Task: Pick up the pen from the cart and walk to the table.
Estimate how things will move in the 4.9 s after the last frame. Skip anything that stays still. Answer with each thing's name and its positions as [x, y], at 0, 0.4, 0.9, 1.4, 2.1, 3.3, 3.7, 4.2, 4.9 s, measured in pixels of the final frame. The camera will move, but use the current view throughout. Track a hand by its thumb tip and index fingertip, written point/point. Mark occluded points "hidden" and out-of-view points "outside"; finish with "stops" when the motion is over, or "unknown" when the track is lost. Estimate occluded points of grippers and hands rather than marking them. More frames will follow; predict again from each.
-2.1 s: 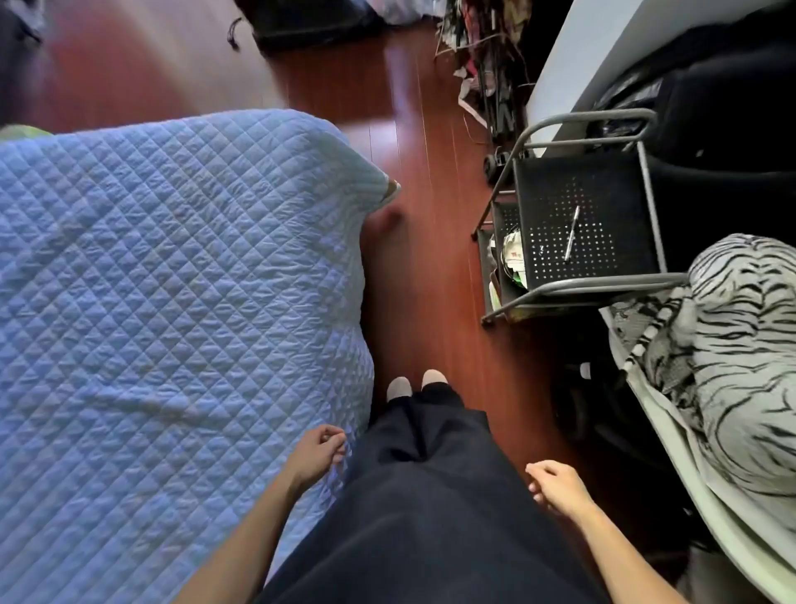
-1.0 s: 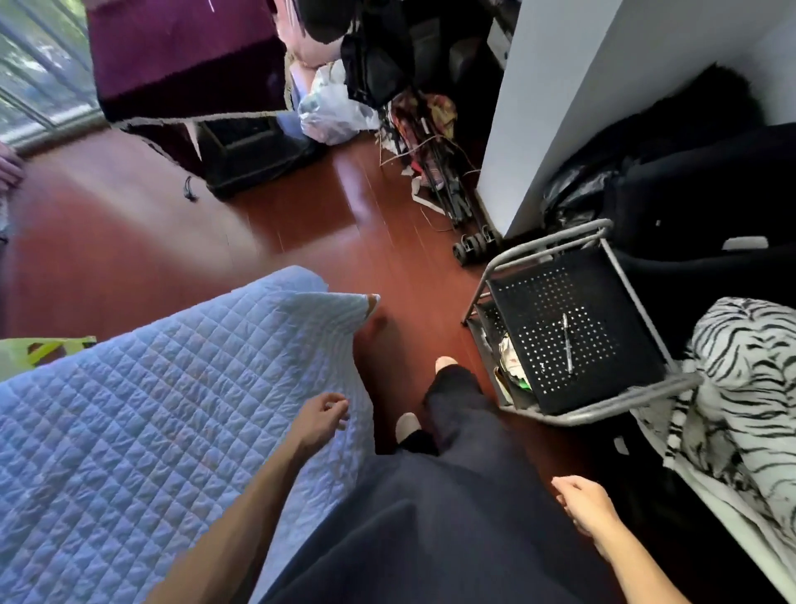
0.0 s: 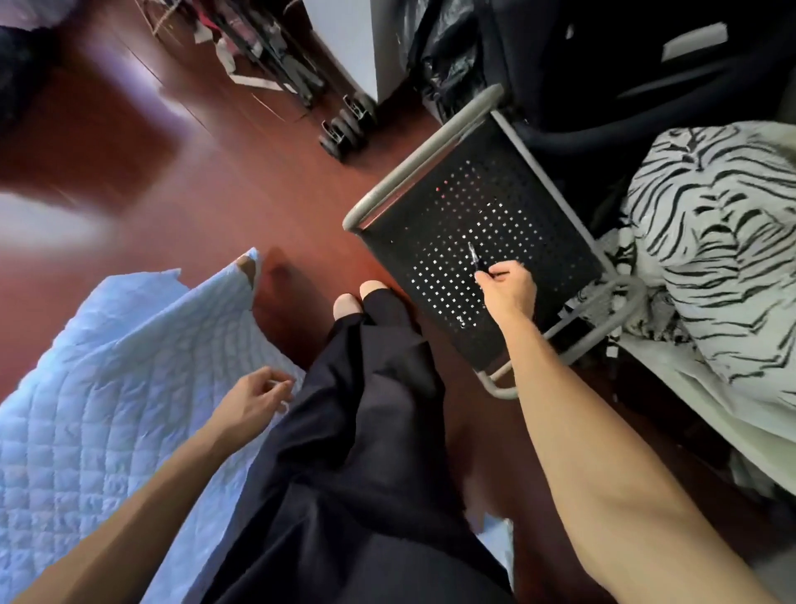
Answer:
clear pen barrel with black grip: [481, 268] [480, 271] [439, 315] [332, 321] [19, 143] outside outside outside outside
clear pen cap with clip: [473, 252] [472, 255] [421, 268] [286, 272] outside outside outside outside outside
left hand: [283, 387]/[291, 392] [301, 379]/[310, 380] [240, 438]/[251, 437] [187, 498]/[205, 499] [32, 415]/[15, 425] outside outside outside outside
right hand: [479, 276]/[488, 274] [471, 272]/[481, 271] [420, 300]/[430, 301] [299, 308]/[301, 315] outside outside outside outside outside

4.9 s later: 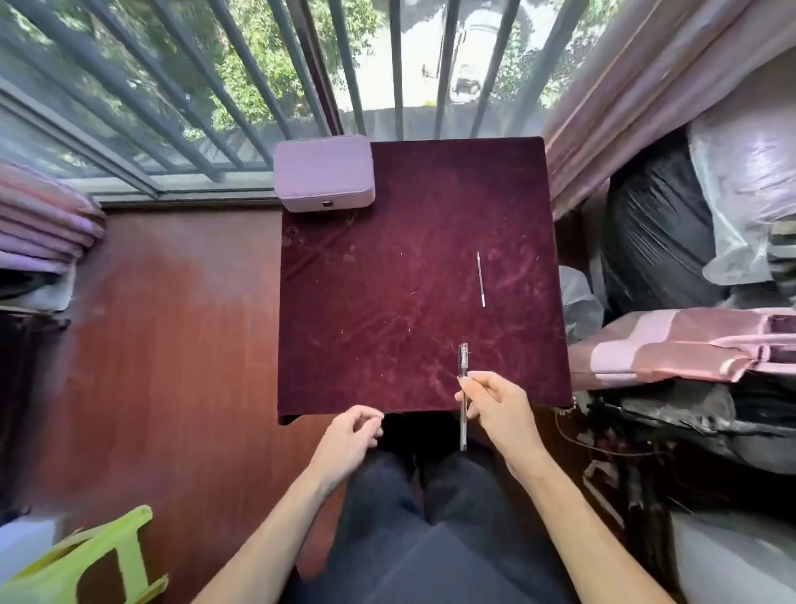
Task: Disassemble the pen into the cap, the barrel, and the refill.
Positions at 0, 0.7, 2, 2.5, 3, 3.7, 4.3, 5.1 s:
clear pen barrel with black grip: [464, 407] [414, 370] [407, 338] [405, 338] [402, 330] [385, 324] [389, 326] [413, 342]
clear pen cap with clip: [464, 356] [411, 338] [410, 328] [408, 329] [405, 318] [392, 278] stops
small metal pen tip cone: hidden hidden hidden hidden hidden [385, 318] [389, 320] [415, 334]
left hand: [374, 426]/[383, 429] [408, 349]/[416, 350] [409, 337]/[415, 340] [406, 335]/[417, 347] [403, 330]/[412, 332] [386, 325]/[393, 324] [389, 327]/[398, 326] [415, 343]/[417, 345]
right hand: [465, 383]/[458, 385] [415, 360]/[410, 353] [413, 330]/[413, 322] [412, 332]/[412, 328] [407, 313]/[408, 308] [392, 270]/[394, 267] [408, 279]/[409, 275] [417, 331]/[415, 336]

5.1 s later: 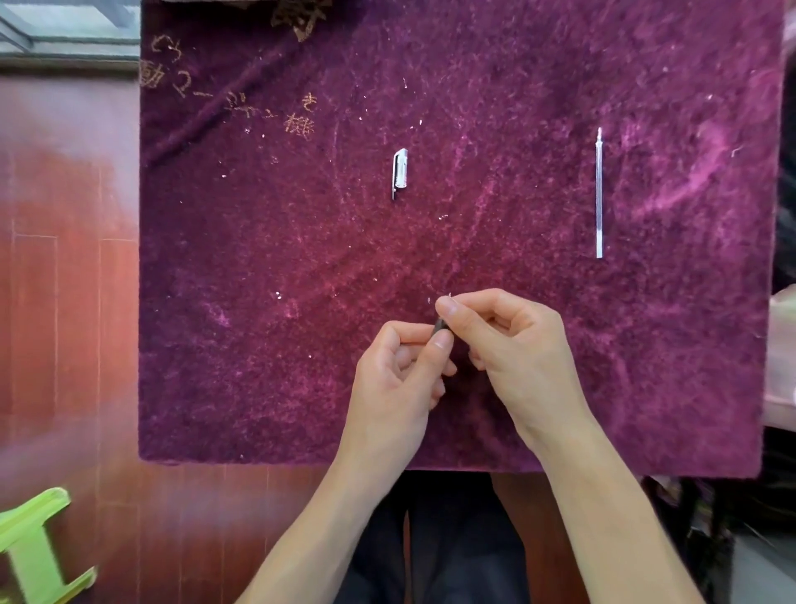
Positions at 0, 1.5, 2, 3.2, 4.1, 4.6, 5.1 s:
clear pen barrel with black grip: [439, 330] [436, 335] [438, 332] [408, 280] [408, 283] [429, 299] [453, 333]
small metal pen tip cone: [445, 311] [443, 314] [444, 308] [424, 164] [426, 174] stops
thin pen refill: hidden hidden hidden [413, 261] [412, 262] [433, 276] [458, 310]
left hand: [446, 335]/[447, 339] [435, 340]/[446, 355] [438, 339]/[446, 354] [408, 285]/[424, 297] [406, 284]/[426, 294] [427, 302]/[445, 311] [452, 337]/[464, 361]
right hand: [449, 305]/[443, 315] [447, 300]/[437, 307] [449, 301]/[440, 305] [432, 166]/[423, 160] [436, 180]/[433, 161] [462, 273]/[449, 271] [461, 319]/[453, 321]

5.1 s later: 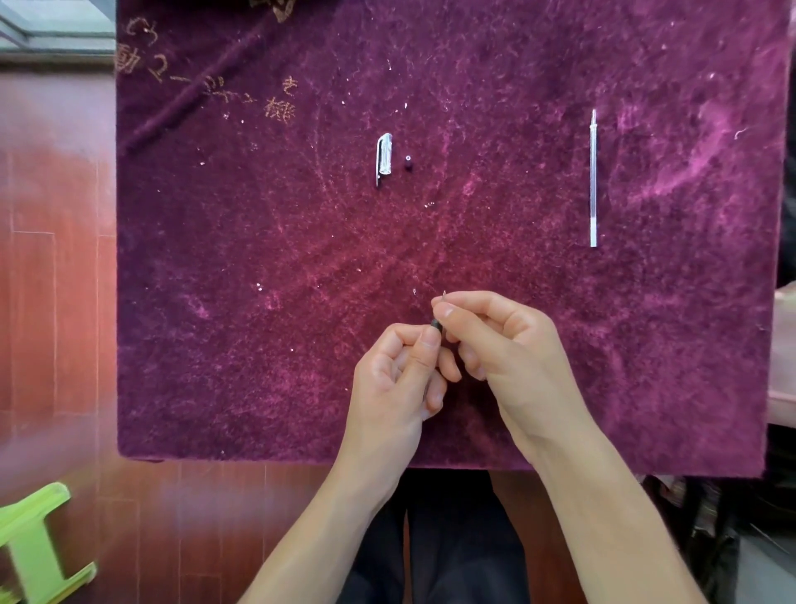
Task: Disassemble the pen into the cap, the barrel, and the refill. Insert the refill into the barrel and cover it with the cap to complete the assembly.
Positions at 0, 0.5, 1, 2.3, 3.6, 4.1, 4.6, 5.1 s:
clear pen barrel with black grip: [435, 326] [447, 331] [464, 321] [460, 276] [462, 282] [446, 296] [433, 320] [437, 329]
thin pen refill: [442, 303] [455, 295] [497, 236] [545, 176] stops
thin pen refill: [593, 178] [593, 178] [593, 178] [593, 178] [595, 182] [533, 218] [498, 253] [497, 255]
left hand: [433, 330]/[447, 355] [446, 338]/[461, 352] [462, 327]/[477, 348] [462, 283]/[472, 311] [462, 285]/[473, 301] [442, 302]/[450, 318] [427, 331]/[434, 338] [434, 339]/[442, 346]
right hand: [444, 311]/[435, 314] [465, 265]/[461, 269] [534, 161]/[523, 174] [596, 73]/[604, 89] [593, 119]/[591, 150] [579, 155]/[559, 176] [553, 200]/[527, 214] [551, 191]/[529, 207]

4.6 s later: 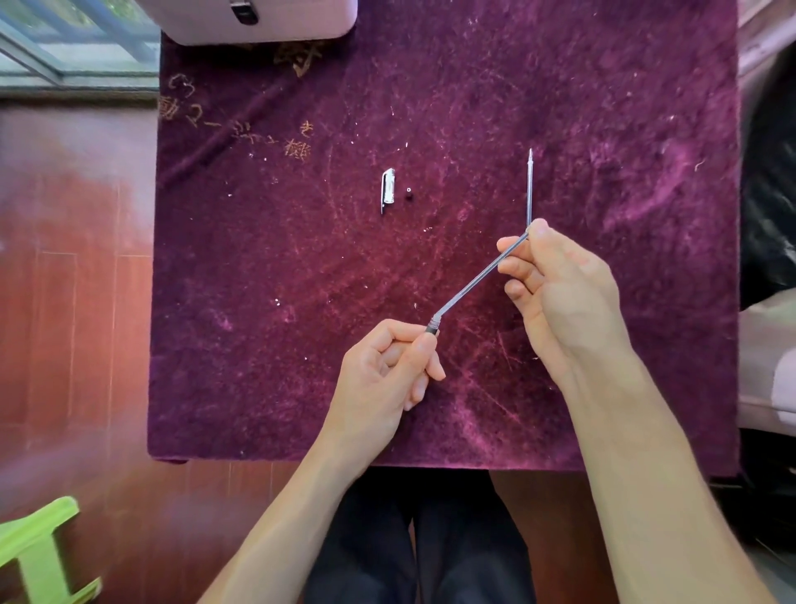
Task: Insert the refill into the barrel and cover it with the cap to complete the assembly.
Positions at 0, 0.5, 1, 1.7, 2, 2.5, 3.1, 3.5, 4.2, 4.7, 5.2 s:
clear pen barrel with black grip: [432, 330] [435, 337] [434, 347] [404, 335] [392, 324] [391, 314] [389, 298] [389, 296] [418, 323] [434, 341] [443, 331]
small metal pen tip cone: [409, 193] [409, 193] [409, 193] [409, 193] [409, 193] [409, 193] [409, 193] [407, 190] [432, 280] [447, 302] [450, 307]
thin pen refill: [486, 271] [485, 275] [459, 284] [389, 311] [368, 308] [374, 286] [372, 266] [372, 264] [411, 301] [435, 330] hidden
left hand: [426, 339]/[433, 346] [432, 346]/[440, 352] [429, 354]/[439, 361] [399, 343]/[408, 350] [385, 331]/[399, 337] [386, 321]/[398, 329] [383, 306]/[397, 311] [383, 305]/[398, 310] [414, 330]/[425, 337] [431, 351]/[441, 358] [439, 341]/[452, 347]
right hand: [534, 225]/[511, 238] [530, 218]/[512, 232] [493, 225]/[480, 234] [425, 286]/[414, 292] [405, 300]/[394, 308] [406, 298]/[394, 299] [414, 193]/[414, 178] [411, 193]/[407, 184] [441, 281]/[434, 269] [459, 305]/[450, 286] [463, 311]/[455, 286]

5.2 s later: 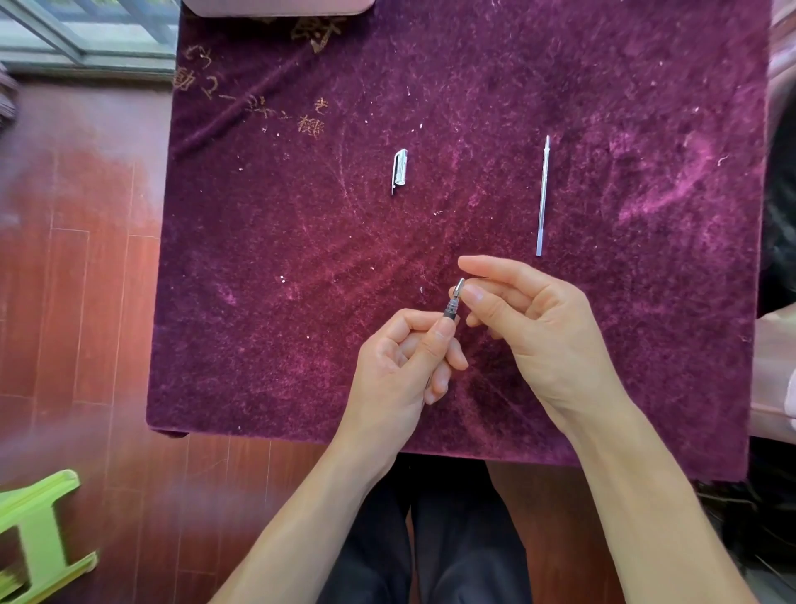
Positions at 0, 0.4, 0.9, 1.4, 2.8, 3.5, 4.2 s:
clear pen barrel with black grip: [449, 314] [450, 309] [443, 309] [446, 310] [427, 306] [431, 300] [414, 291]
small metal pen tip cone: [458, 289] [456, 291] [449, 291] [454, 287] [430, 288] [434, 279] [415, 269]
left hand: [444, 323]/[457, 331] [447, 318]/[457, 326] [441, 316]/[452, 328] [443, 316]/[454, 328] [423, 314]/[435, 323] [430, 308]/[439, 322] [413, 298]/[427, 305]
right hand: [470, 294]/[464, 269] [468, 295]/[461, 270] [459, 295]/[441, 292] [451, 292]/[447, 294] [440, 283]/[419, 287] [442, 277]/[420, 282] [433, 250]/[420, 252]

